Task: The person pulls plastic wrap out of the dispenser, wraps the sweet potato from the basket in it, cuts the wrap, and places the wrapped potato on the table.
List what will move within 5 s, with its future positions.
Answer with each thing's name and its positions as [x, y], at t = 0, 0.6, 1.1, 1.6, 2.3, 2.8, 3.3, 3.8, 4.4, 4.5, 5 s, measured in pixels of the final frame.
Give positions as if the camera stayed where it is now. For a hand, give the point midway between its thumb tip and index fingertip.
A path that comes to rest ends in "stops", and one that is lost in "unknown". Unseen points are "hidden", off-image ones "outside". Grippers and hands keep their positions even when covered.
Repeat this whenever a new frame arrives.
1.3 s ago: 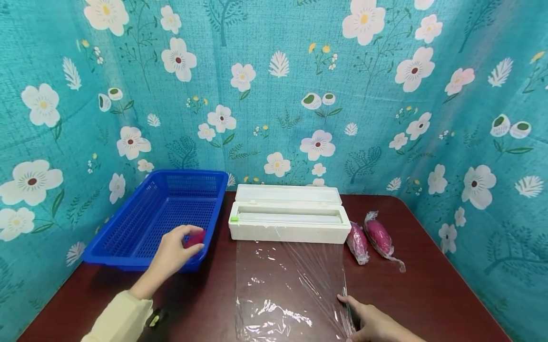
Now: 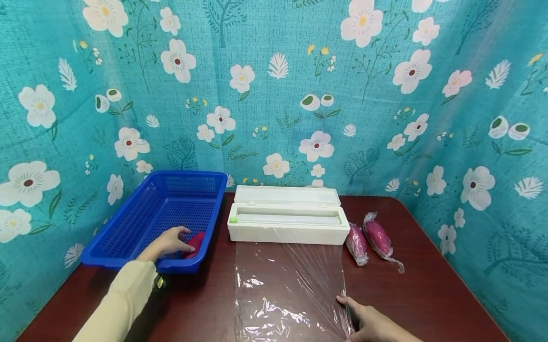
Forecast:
purple sweet potato: [196, 243] [196, 243] [188, 238] [182, 212] [228, 220] [271, 257] [294, 288] [295, 294] stops
left hand: [195, 243] [195, 246] [188, 237] [182, 210] [227, 218] [271, 255] [294, 286] [297, 291] [298, 282] [295, 279] [257, 333]

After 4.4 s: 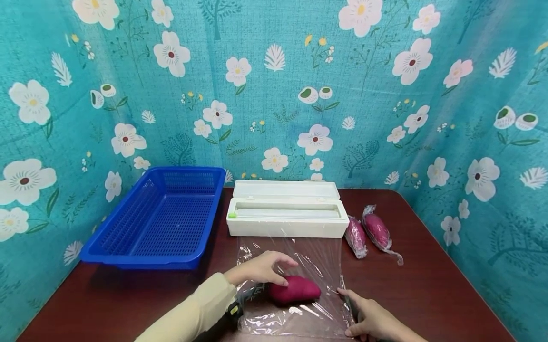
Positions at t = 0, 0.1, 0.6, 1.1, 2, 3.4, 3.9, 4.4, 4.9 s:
purple sweet potato: [295, 290] [295, 290] [295, 290] [295, 290] [295, 290] [295, 290] [296, 276] [296, 270] [294, 266]
clear plastic wrap sheet: [292, 286] [292, 287] [293, 284] [293, 282] [294, 271] [291, 266] [291, 262] [290, 258] [290, 254]
left hand: [297, 277] [294, 274] [257, 327] [251, 339] [257, 321] [260, 285] [267, 271] [273, 271] [276, 271]
right hand: [345, 312] [345, 311] [348, 308] [356, 322] [353, 309] [347, 284] [337, 271] [329, 275] [325, 274]

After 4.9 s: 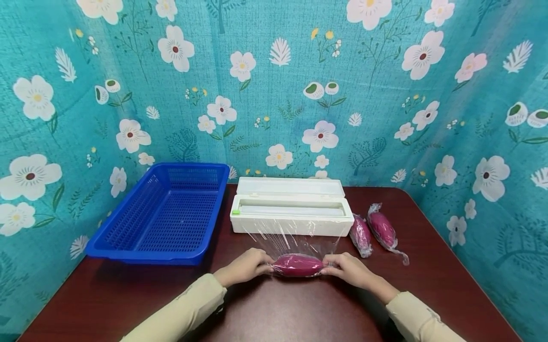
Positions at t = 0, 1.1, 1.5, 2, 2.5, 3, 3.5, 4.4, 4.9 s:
purple sweet potato: [297, 265] [297, 259] [297, 258] [296, 252] [296, 247] [295, 239] [295, 232] stops
clear plastic wrap sheet: [294, 253] [295, 250] [295, 249] [295, 244] [295, 241] [295, 235] [295, 230] stops
left hand: [279, 269] [278, 262] [277, 257] [281, 246] [282, 245] [278, 242] [280, 231] stops
right hand: [328, 273] [321, 253] [320, 260] [323, 256] [320, 250] [315, 239] stops

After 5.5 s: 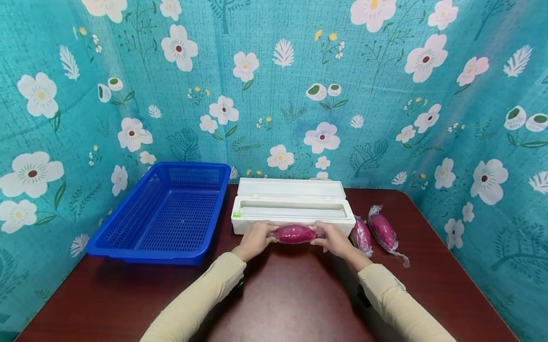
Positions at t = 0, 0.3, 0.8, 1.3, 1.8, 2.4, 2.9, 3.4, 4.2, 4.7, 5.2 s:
clear plastic wrap sheet: [295, 231] [295, 230] [295, 232] [291, 233] [288, 234] [290, 234] [289, 234] [289, 234] [289, 235] [287, 235] [267, 239]
left hand: [284, 235] [283, 234] [280, 236] [263, 228] [249, 224] [252, 220] [249, 219] [248, 219] [245, 216] stops
right hand: [315, 240] [315, 239] [316, 239] [313, 240] [310, 233] [312, 233] [310, 232] [308, 224] [296, 219] [278, 213] [247, 210]

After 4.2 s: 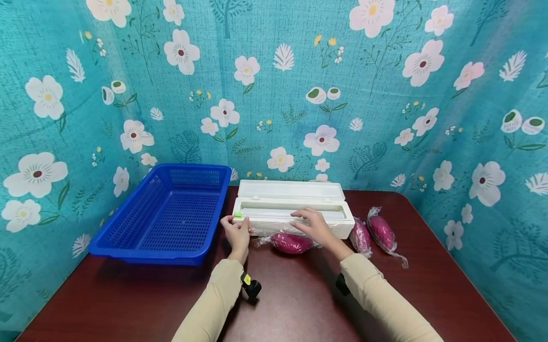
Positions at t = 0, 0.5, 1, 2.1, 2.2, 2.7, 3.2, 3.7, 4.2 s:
clear plastic wrap sheet: [289, 236] [286, 236] [267, 240] [299, 237] [299, 237] [301, 236] [302, 236] [267, 240] [269, 239]
right hand: [296, 220] [278, 214] [247, 211] [241, 214] [242, 214] [245, 214] stops

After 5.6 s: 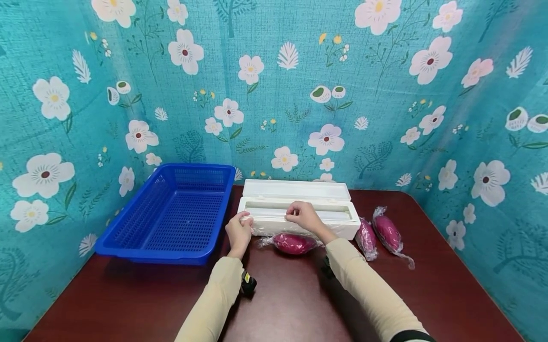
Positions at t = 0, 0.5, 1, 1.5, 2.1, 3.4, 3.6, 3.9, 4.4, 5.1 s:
purple sweet potato: [295, 244] [295, 244] [295, 244] [295, 244] [295, 244] [295, 244] [295, 244] [295, 244] [311, 242] [312, 245]
clear plastic wrap sheet: [291, 237] [292, 235] [294, 235] [295, 235] [296, 235] [298, 234] [298, 236] [299, 237] [298, 243] [296, 250]
green slide cutter: [289, 216] [314, 215] [348, 217] [354, 217] hidden hidden hidden hidden [355, 219] [355, 219]
left hand: [255, 216] [254, 216] [254, 215] [256, 216] [264, 220] [266, 221] [264, 220] [262, 220] [261, 222] [280, 243]
right hand: [291, 217] [318, 218] [348, 218] [358, 219] [342, 228] [344, 233] [343, 229] [344, 228] [339, 233] [331, 241]

